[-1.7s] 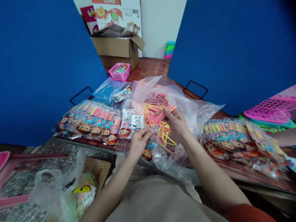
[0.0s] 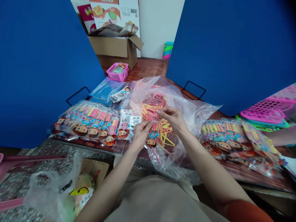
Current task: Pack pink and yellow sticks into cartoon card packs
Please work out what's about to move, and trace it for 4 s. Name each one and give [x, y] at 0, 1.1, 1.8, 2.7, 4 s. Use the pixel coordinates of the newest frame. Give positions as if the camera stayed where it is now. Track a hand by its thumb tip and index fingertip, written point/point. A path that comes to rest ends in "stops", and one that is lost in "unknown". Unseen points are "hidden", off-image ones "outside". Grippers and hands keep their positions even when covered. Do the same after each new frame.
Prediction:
cartoon card pack: [152, 135] [146, 136] [148, 139] [76, 122] hidden
bunch of pink and yellow sticks: [155, 125] [148, 128] [151, 128] [83, 112] hidden
cartoon card pack: [135, 125] [135, 125] [135, 125] [135, 125] [130, 133]
left hand: [155, 123]/[155, 121] [148, 121]/[150, 121] [155, 132]/[151, 132] [88, 115]/[83, 107] [132, 117]/[132, 120]
right hand: [157, 112]/[158, 113] [147, 122]/[152, 122] [151, 118]/[154, 123] [141, 124]/[142, 124] [138, 113]/[138, 114]

